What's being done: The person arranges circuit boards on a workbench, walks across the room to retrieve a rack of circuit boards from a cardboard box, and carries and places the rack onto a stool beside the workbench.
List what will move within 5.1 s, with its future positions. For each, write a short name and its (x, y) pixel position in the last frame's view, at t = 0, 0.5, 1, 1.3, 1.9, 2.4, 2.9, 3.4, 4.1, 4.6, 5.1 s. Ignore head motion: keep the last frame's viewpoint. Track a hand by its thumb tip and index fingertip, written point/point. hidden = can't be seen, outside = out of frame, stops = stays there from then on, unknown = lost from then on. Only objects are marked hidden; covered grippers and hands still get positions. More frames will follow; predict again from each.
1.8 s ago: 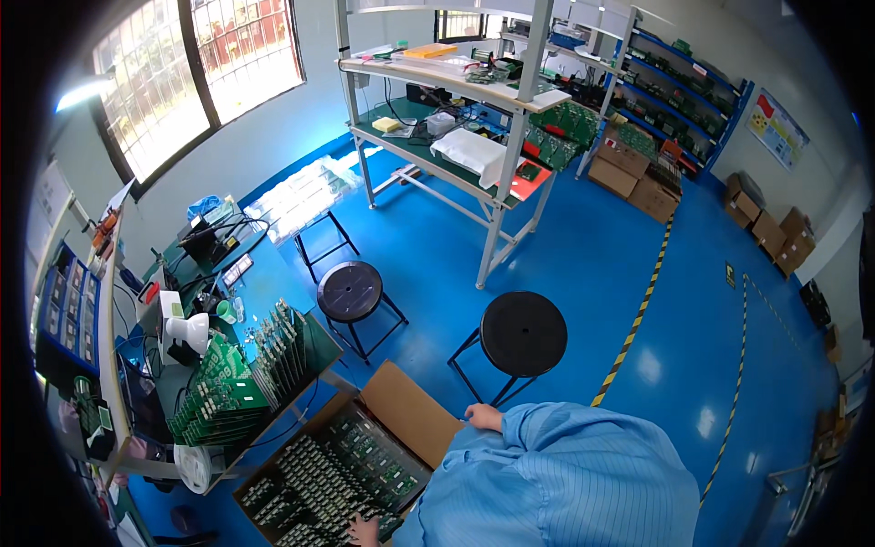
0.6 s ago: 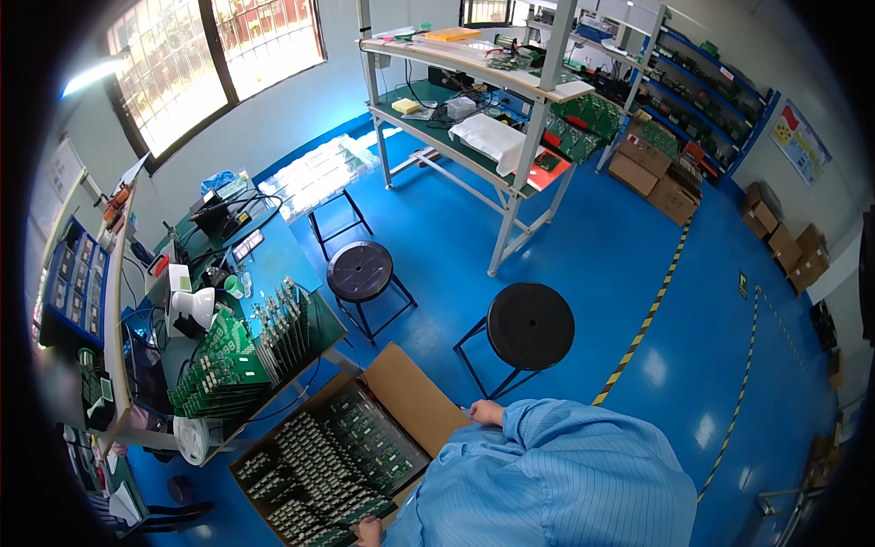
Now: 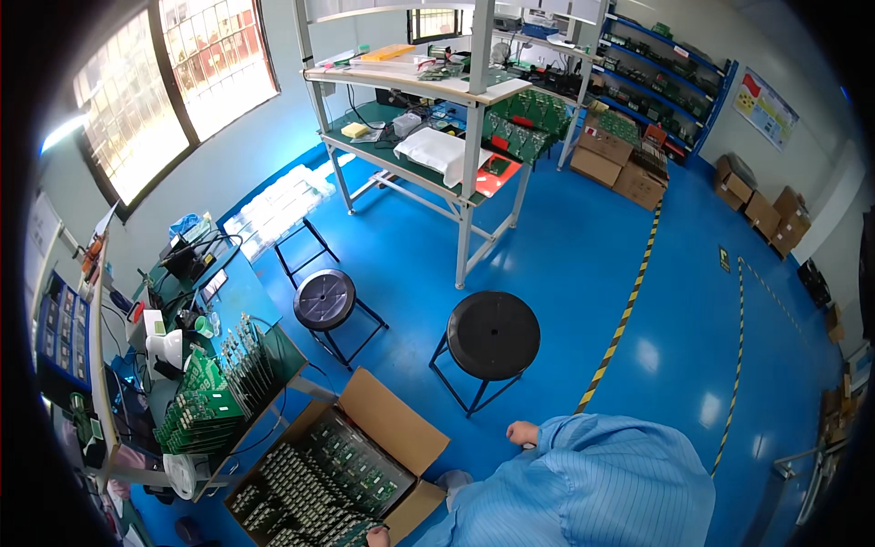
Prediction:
long green circuit board: hidden hidden (491, 152) (491, 152) (491, 152) (496, 153) (508, 133) (511, 121) stops
left hand: (394, 525)/(386, 525) (485, 477)/(479, 478) (559, 318)/(550, 316) (588, 197)/(582, 192) (555, 119)/(538, 121) (553, 127)/(537, 124) (561, 122)/(543, 111) (557, 127)/(550, 109) stops
right hand: (508, 440)/(503, 437) (624, 386)/(620, 381) (635, 262)/(631, 258) (606, 171)/(602, 169) (560, 123)/(556, 117) (560, 129)/(557, 122) (563, 117)/(561, 116) (560, 123)/(553, 107) stops

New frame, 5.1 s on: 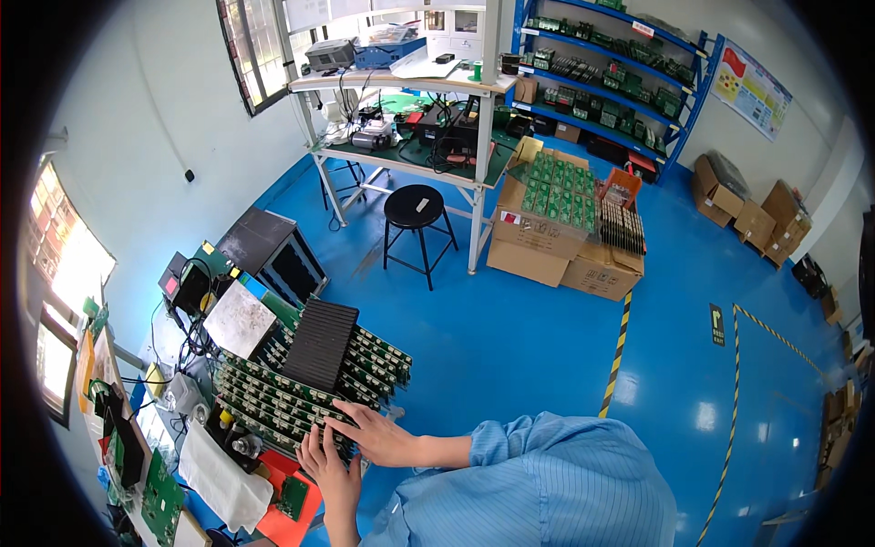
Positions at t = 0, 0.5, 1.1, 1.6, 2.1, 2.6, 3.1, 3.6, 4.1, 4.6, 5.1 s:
left hand: (354, 460)/(327, 428) (358, 462)/(329, 429) outside outside (630, 538)/(631, 536) outside outside unknown
right hand: (363, 442)/(329, 417) (364, 441)/(331, 421) (372, 426)/(337, 406) (354, 394)/(337, 372) (453, 535)/(449, 530) outside outside unknown

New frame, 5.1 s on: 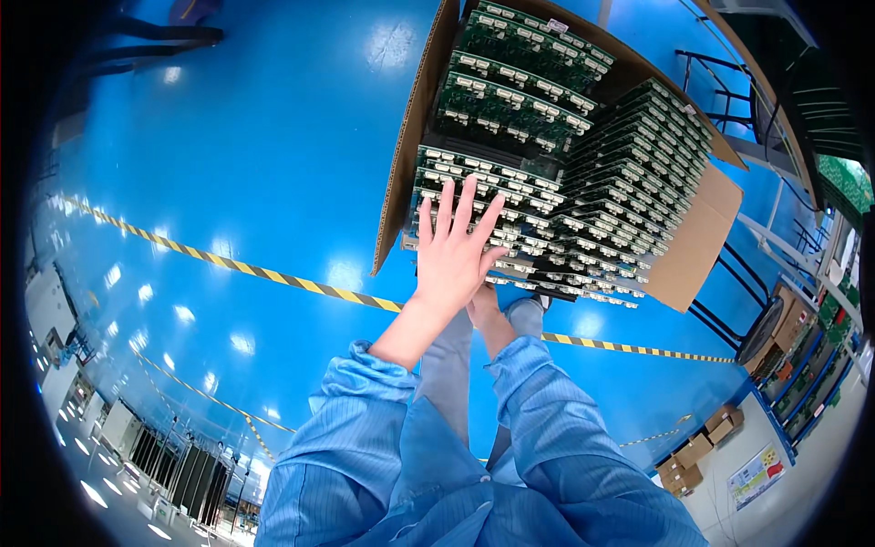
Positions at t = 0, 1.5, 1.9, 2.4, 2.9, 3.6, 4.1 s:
left hand: (501, 247)/(502, 197) (503, 270)/(505, 220) (503, 260)/(501, 211) (498, 266)/(496, 220) (422, 286)/(391, 261) (447, 275)/(451, 251) (450, 298)/(451, 263)

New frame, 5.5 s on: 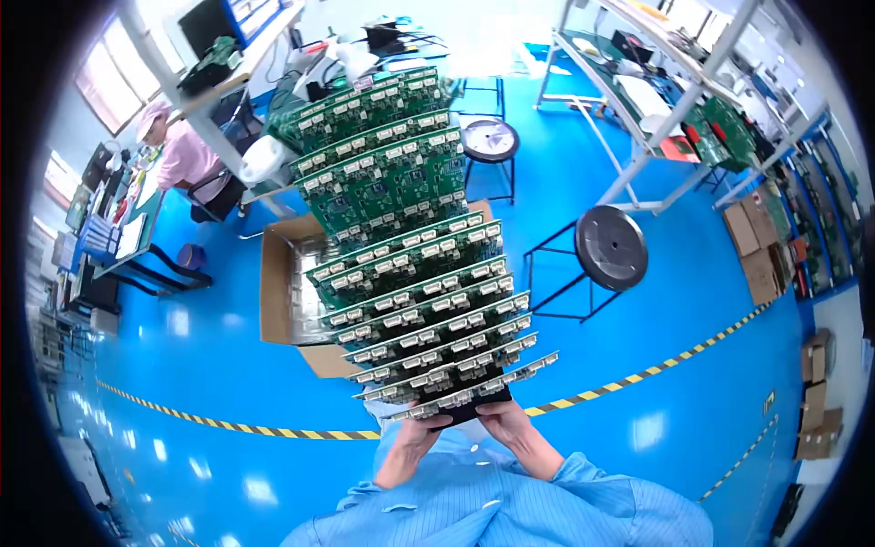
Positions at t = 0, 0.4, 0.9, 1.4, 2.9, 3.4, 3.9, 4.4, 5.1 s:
black slotted rack of green circuit boards: (413, 253) (524, 238) (568, 234) (557, 225) (480, 233) (484, 218) stops
left hand: (449, 422)/(443, 387) (489, 396)/(499, 368) (581, 354)/(577, 338) (530, 311)/(522, 306) (507, 319)/(498, 323) (624, 301)/(619, 308) (572, 249)/(569, 253) (581, 175)/(580, 181) (455, 153)/(452, 156)
right hand: (479, 411)/(478, 377) (517, 396)/(522, 370) (598, 351)/(593, 332) (625, 281)/(609, 271) (564, 241)/(548, 237) (559, 240)/(545, 242) (575, 139)/(569, 139) (449, 80)/(444, 83) (384, 97)/(382, 100)

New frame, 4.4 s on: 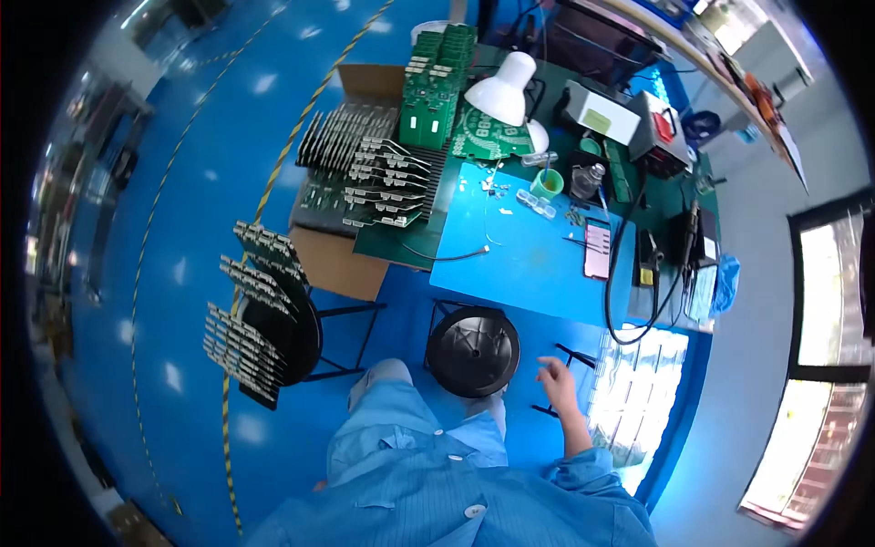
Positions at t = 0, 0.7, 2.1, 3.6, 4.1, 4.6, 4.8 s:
round black stool: (287, 332) (287, 332) (298, 334) (304, 318) stops
open cardboard box: (349, 185) (349, 185) (349, 185) (349, 185) (349, 185) (350, 203) (337, 215)
left hand: (321, 465)/(321, 461) (408, 338)/(408, 332) (285, 410)/(287, 407) (405, 363)/(401, 359) (413, 261)/(415, 261) (385, 256)/(390, 256) (405, 267)/(412, 269)
right hand: (540, 375)/(538, 366) (524, 258)/(520, 254) (325, 330)/(321, 298) (447, 310)/(441, 301) (478, 325)/(472, 313) (471, 322)/(465, 313) (454, 303)/(448, 291)

